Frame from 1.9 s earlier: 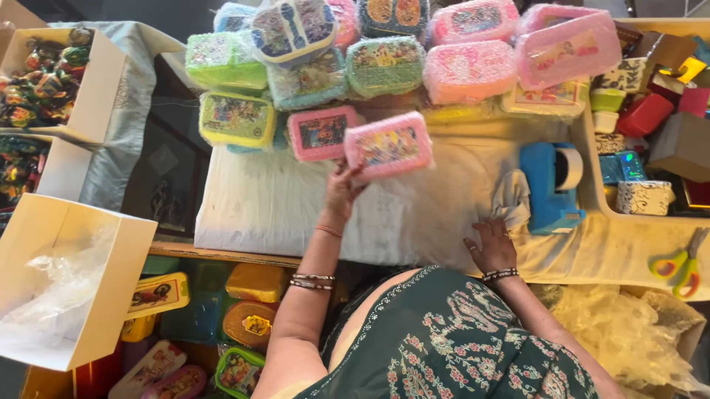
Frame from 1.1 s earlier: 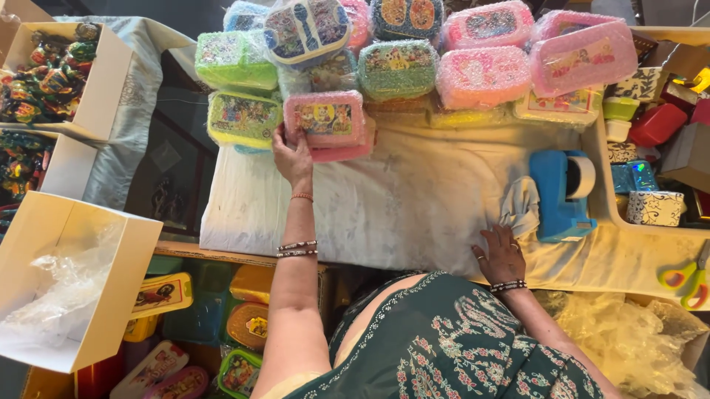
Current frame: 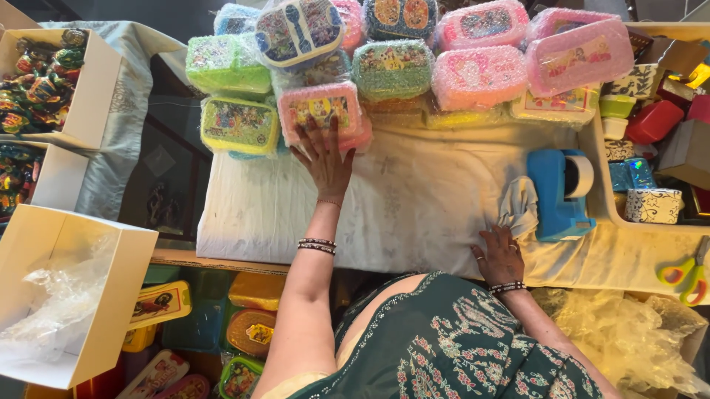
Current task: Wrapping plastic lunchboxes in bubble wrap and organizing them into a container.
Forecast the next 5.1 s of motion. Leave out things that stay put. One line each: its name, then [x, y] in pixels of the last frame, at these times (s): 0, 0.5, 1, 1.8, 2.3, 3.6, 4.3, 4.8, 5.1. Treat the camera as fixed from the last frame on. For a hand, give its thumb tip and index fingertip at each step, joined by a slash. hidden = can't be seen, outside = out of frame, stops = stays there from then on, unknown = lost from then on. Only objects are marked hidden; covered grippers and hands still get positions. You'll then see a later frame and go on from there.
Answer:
small piece of clear bubble wrap: hidden hidden hidden hidden hidden hidden hidden [550, 346] [565, 328]
left hand: [354, 148]/[333, 118] [359, 158]/[339, 130] [413, 228]/[410, 202] [418, 229]/[417, 204] [428, 235]/[428, 208] [436, 236]/[435, 213] stops
right hand: [474, 249]/[483, 232] [475, 249]/[484, 232] [474, 246]/[483, 231] [487, 249]/[495, 238] [533, 336]/[536, 340] [590, 324]/[595, 319] [614, 322]/[613, 315] [581, 332]/[580, 323] [607, 330]/[592, 318]

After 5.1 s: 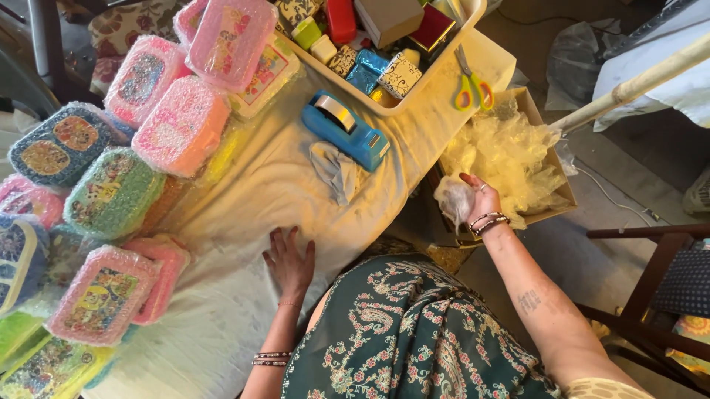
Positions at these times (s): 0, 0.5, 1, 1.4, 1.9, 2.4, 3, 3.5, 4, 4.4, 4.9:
small white wiping cloth: [337, 172] [337, 172] [337, 172] [337, 172] [337, 172] [337, 172] [337, 172] [329, 192] [266, 227] [273, 223] [279, 227]
small piece of clear bubble wrap: [455, 201] [431, 216] [417, 237] [428, 199] [461, 167] hidden hidden hidden hidden hidden hidden
left hand: [312, 244]/[294, 228] [390, 236]/[390, 220] [410, 256]/[411, 243] [417, 224]/[409, 204] [411, 213]/[407, 191] [316, 220]/[308, 209] [308, 270]/[293, 253] outside outside outside outside
right hand: [474, 175]/[461, 175] [442, 193]/[433, 197] [415, 219]/[409, 218] [454, 189]/[450, 178] [464, 173]/[457, 173] [501, 197]/[516, 189] [374, 232]/[376, 226] [337, 209]/[329, 197] [286, 243]/[269, 228] [294, 237]/[278, 223] [299, 242]/[285, 229]

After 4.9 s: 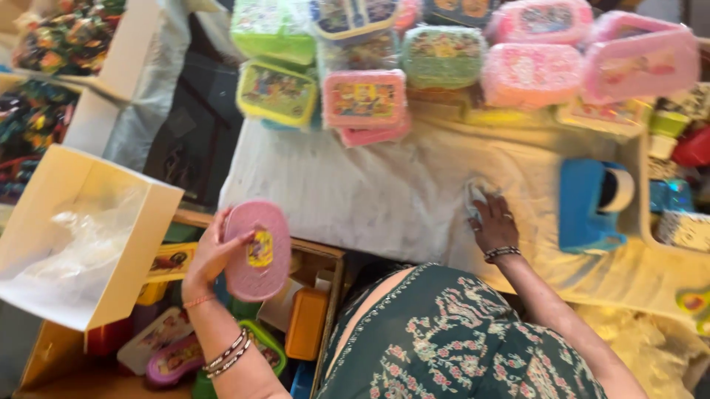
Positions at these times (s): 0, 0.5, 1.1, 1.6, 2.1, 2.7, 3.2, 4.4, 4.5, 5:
oval red lunchbox with pink lid and yellow sticker: [257, 249] [456, 194] [465, 202] [469, 208] [473, 208] [472, 208] [470, 206] [478, 209] [469, 203] [462, 205]
small white wiping cloth: [476, 197] [494, 224] [494, 208] [435, 191] [456, 194] [446, 198] [457, 202] [519, 217] [527, 216] [456, 191]
left hand: [251, 235]/[241, 214] [422, 189]/[408, 183] [449, 203]/[440, 166] [434, 224]/[436, 189] [447, 226]/[438, 182] [439, 228]/[431, 180] [447, 224]/[438, 181] [459, 233]/[450, 208] [451, 211]/[436, 201] [436, 208]/[429, 199]
right hand: [471, 221]/[476, 202] [498, 242]/[496, 229] [490, 222]/[497, 211] [430, 219]/[435, 194] [463, 221]/[464, 194] [436, 226]/[437, 203] [466, 233]/[459, 206] [520, 223]/[521, 213] [530, 219]/[531, 209] [463, 220]/[462, 196]

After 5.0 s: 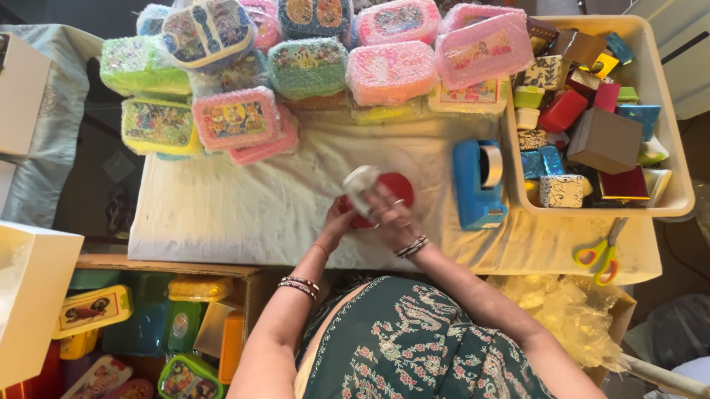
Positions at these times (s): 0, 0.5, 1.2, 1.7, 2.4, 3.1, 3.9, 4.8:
oval red lunchbox with pink lid and yellow sticker: [379, 199] [368, 206] [374, 206] [374, 204] [373, 202] [376, 199] [374, 204] [364, 183]
small white wiping cloth: [362, 187] [386, 173] [391, 174] [410, 184] [346, 189] [417, 193] [410, 178] [357, 155]
left hand: [358, 207]/[352, 199] [361, 211]/[352, 201] [366, 212]/[358, 200] [363, 211]/[356, 199] [354, 220]/[347, 207] [357, 201]/[346, 176] [355, 206]/[348, 182] [351, 206]/[342, 181]
right hand: [375, 214]/[368, 191] [386, 198]/[388, 176] [396, 193]/[395, 182] [407, 193]/[410, 178] [360, 215]/[349, 193] [420, 195]/[420, 191] [405, 201]/[409, 180] [371, 184]/[369, 167]

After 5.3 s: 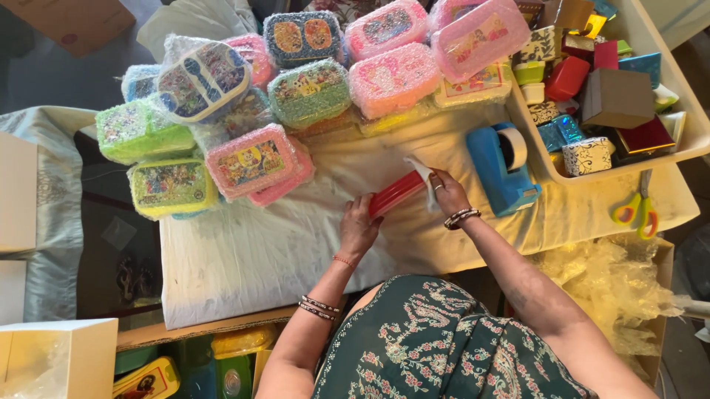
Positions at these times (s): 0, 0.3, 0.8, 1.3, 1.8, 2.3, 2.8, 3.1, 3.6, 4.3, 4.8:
oval red lunchbox with pink lid and yellow sticker: [397, 194] [397, 199] [393, 210] [374, 201] [390, 199] [414, 206] [410, 202] [400, 194] [405, 190] [360, 189] [395, 201]
small white wiping cloth: [425, 180] [420, 187] [412, 182] [408, 199] [428, 177] [444, 165] [431, 166] [419, 215] [427, 208] [443, 181] [411, 184]
left hand: [382, 221]/[376, 195] [392, 222]/[382, 197] [391, 212]/[388, 189] [353, 188]/[326, 157] [364, 187]/[364, 172] [393, 211]/[382, 195] [394, 225]/[385, 189] [394, 209]/[371, 181] [407, 241]/[370, 176] [338, 198]/[330, 178] [387, 224]/[374, 184]
right hand: [431, 177]/[425, 169] [428, 184]/[425, 180] [419, 185]/[407, 171] [414, 197]/[406, 180] [433, 177]/[423, 171] [452, 167]/[443, 160] [458, 183]/[437, 174] [426, 203]/[412, 198] [433, 195]/[415, 195] [445, 187]/[443, 180] [419, 204]/[419, 186]

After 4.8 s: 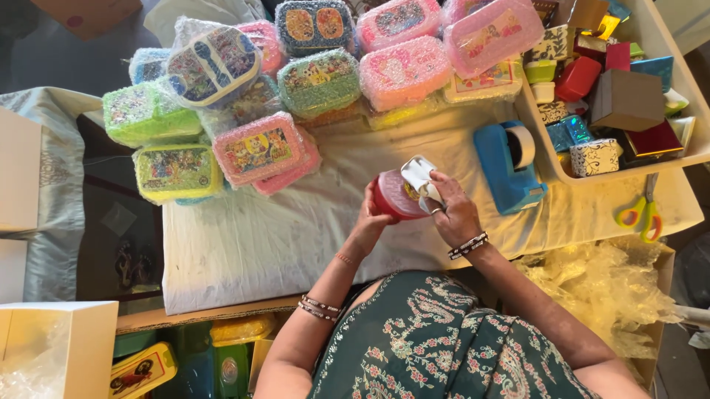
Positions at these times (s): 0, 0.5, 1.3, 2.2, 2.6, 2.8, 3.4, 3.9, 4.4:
oval red lunchbox with pink lid and yellow sticker: [403, 195] [395, 199] [412, 189] [396, 195] [405, 198] [414, 200] [412, 209] [409, 179] [412, 234]
small white wiping cloth: [420, 178] [403, 181] [385, 196] [406, 164] [435, 179] [446, 183] [414, 173] [436, 195] [410, 200]
left hand: [394, 218]/[382, 178] [398, 226]/[373, 181] [382, 225]/[369, 185] [389, 221]/[369, 190] [381, 212]/[363, 185] [404, 216]/[385, 184] [406, 223]/[398, 192] [398, 203]/[383, 181] [400, 205]/[392, 173]
right hand: [427, 199]/[428, 180] [410, 204]/[405, 183] [387, 218]/[383, 194] [410, 195]/[410, 170] [435, 202]/[442, 178] [447, 203]/[452, 179] [424, 199]/[419, 177] [435, 186]/[429, 182] [415, 217]/[410, 194]

